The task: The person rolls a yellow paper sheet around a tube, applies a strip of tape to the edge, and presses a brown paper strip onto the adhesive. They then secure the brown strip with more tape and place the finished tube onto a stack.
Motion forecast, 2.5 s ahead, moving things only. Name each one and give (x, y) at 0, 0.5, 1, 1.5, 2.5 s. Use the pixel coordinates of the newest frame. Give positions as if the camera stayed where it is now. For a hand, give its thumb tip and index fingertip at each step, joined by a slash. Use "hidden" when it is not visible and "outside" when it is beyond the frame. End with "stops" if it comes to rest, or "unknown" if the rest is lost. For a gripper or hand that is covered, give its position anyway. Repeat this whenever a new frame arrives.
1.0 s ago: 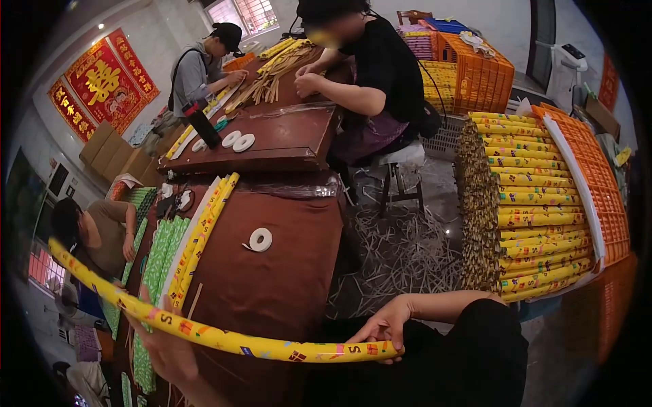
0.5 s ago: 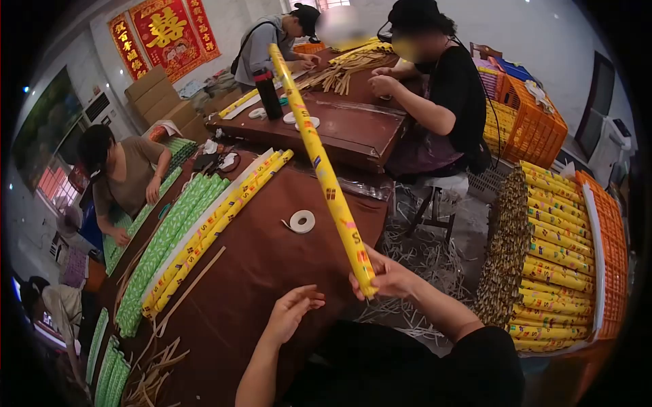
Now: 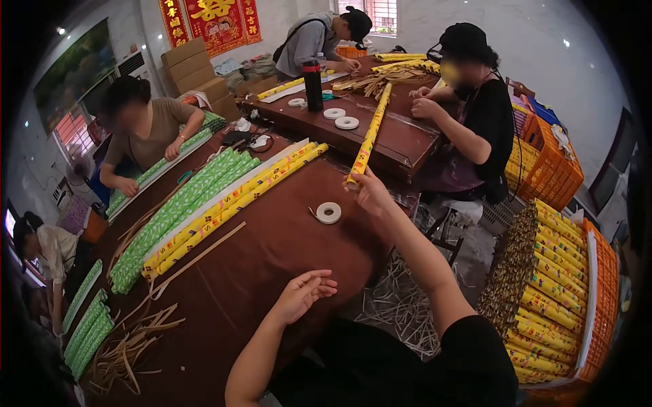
left hand: (317, 278)/(329, 271) (316, 277)/(328, 271) (304, 265)/(318, 261) (268, 388)/(258, 357) unknown
right hand: (353, 173)/(353, 162) (348, 153)/(351, 152) (351, 135)/(364, 127) (245, 333)/(227, 322) (219, 273)/(210, 259)

